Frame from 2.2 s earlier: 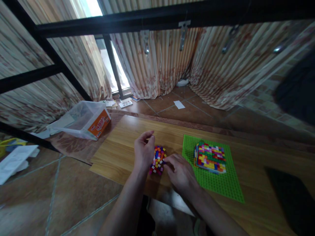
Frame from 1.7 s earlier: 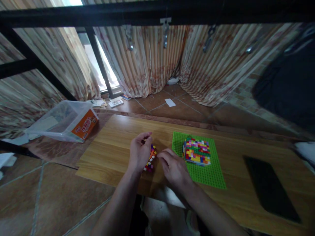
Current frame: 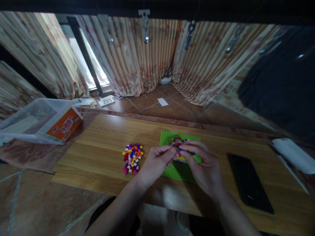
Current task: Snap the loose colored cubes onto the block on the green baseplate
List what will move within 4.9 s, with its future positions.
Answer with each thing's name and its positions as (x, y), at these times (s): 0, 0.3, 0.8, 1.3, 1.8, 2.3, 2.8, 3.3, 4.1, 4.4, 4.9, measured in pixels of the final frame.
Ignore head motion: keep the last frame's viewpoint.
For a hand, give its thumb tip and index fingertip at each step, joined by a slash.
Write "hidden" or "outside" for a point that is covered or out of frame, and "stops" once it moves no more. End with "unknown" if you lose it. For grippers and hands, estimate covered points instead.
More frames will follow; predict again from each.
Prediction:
left hand: (177, 149)/(178, 159) (167, 152)/(171, 151) (172, 160)/(175, 151) (171, 162)/(174, 152) (161, 150)/(166, 145) (127, 135)/(126, 130) (126, 135)/(126, 132) (125, 135)/(124, 131) (125, 135)/(125, 131) (124, 135)/(124, 131) (122, 135)/(123, 132)
right hand: (183, 152)/(178, 149) (180, 153)/(178, 154) (178, 151)/(177, 153) (177, 150)/(177, 155) (192, 141)/(191, 142) (137, 174)/(138, 170) (137, 170)/(140, 168) (135, 166)/(132, 164) (145, 158)/(140, 158) (134, 158)/(132, 153) (137, 157)/(137, 157)

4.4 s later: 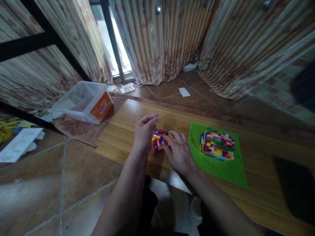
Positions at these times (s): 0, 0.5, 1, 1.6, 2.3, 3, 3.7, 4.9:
pile of loose colored cubes: (160, 140) (161, 140) (159, 140) (160, 139) (171, 137) stops
white cube: hidden hidden hidden hidden hidden hidden (196, 127) (207, 135)
blue cube: hidden hidden hidden hidden hidden (192, 128) hidden (207, 140)
left hand: (160, 119)/(159, 116) (158, 119)/(158, 116) (158, 119)/(157, 116) (158, 119)/(157, 116) (168, 124)/(168, 122) (190, 128)/(189, 124) (198, 130)/(197, 131) (210, 137)/(205, 138)
right hand: (165, 144)/(161, 138) (166, 143)/(165, 143) (164, 143)/(164, 142) (165, 142)/(162, 139) (171, 134)/(169, 134) (192, 131)/(189, 129) (198, 129)/(196, 129) (236, 138)/(233, 139)

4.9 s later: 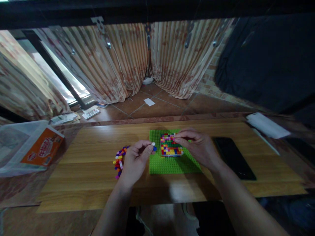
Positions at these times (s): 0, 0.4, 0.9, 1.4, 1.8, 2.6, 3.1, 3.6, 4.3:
red cube: (173, 138) (166, 149) (166, 148) hidden hidden hidden hidden hidden hidden
white cube: (154, 144) (153, 143) (154, 144) (158, 145) (160, 144) (169, 148) (169, 148) hidden hidden
blue cube: (155, 149) (154, 148) (155, 149) (159, 150) (161, 149) (158, 147) (158, 148) (161, 147) (169, 146)
left hand: (154, 146)/(154, 147) (154, 145)/(154, 147) (155, 146)/(156, 149) (158, 147)/(160, 148) (161, 147)/(163, 148) (158, 146)/(159, 147) (158, 147)/(160, 148) (161, 147)/(162, 147) (169, 149)/(169, 146)
right hand: (173, 140)/(172, 141) (167, 149)/(166, 150) (167, 147)/(167, 151) (168, 143)/(164, 142) (162, 145)/(158, 146) (171, 147)/(169, 149) (170, 147)/(169, 150) (171, 145)/(170, 146) (173, 146)/(171, 147)

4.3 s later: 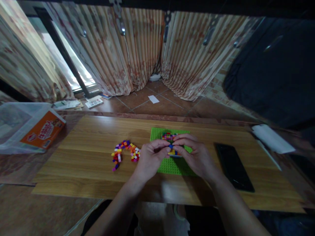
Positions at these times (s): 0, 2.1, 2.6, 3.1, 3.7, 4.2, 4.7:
pile of loose colored cubes: (125, 152) (125, 152) (125, 152) (125, 154) (129, 152) (129, 152) (128, 143)
left hand: (171, 149)/(171, 146) (117, 131)/(115, 130) (113, 161)/(116, 147) (117, 169)/(120, 152) (126, 163)/(129, 150) (118, 161)/(123, 153) unknown

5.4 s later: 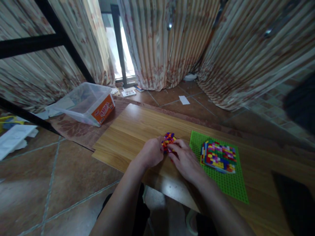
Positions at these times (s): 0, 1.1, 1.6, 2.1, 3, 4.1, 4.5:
pale pink cube: hidden hidden (232, 147) (234, 159) (231, 160) hidden hidden
white cube: hidden (188, 140) (192, 138) (202, 143) (203, 143) (228, 156) (227, 156)
pink cube: hidden (184, 140) (189, 138) (199, 142) (199, 143) (223, 156) (222, 155)
left hand: (161, 151)/(168, 147) (188, 142)/(188, 147) (193, 141)/(193, 143) (202, 145)/(201, 146) (203, 146)/(202, 148) (224, 159)/(229, 160) (224, 158)/(228, 157)
right hand: (170, 153)/(166, 148) (192, 143)/(184, 140) (234, 149)/(227, 145) (237, 162)/(232, 160) (232, 162)/(233, 161) (233, 161)/(226, 151) (232, 159)/(222, 154)

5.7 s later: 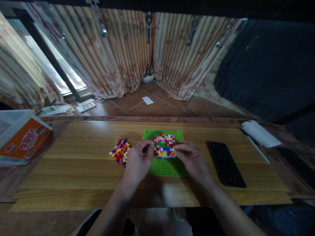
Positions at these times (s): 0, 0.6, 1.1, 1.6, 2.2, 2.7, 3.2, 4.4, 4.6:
pink cube: hidden hidden hidden (161, 152) (164, 158) (178, 150) (176, 150) (175, 153) (175, 153)
left hand: (153, 145)/(155, 145) (154, 146)/(157, 146) (153, 146)/(156, 144) (163, 154)/(166, 156) (169, 162)/(167, 165) (152, 145)/(151, 149) (154, 147)/(154, 147) (164, 145)/(155, 138) (163, 146)/(154, 138)
right hand: (173, 151)/(173, 149) (173, 151)/(175, 147) (173, 150)/(175, 148) (166, 156)/(156, 149) (167, 164)/(163, 162) (178, 151)/(178, 150) (174, 151)/(176, 150) stops

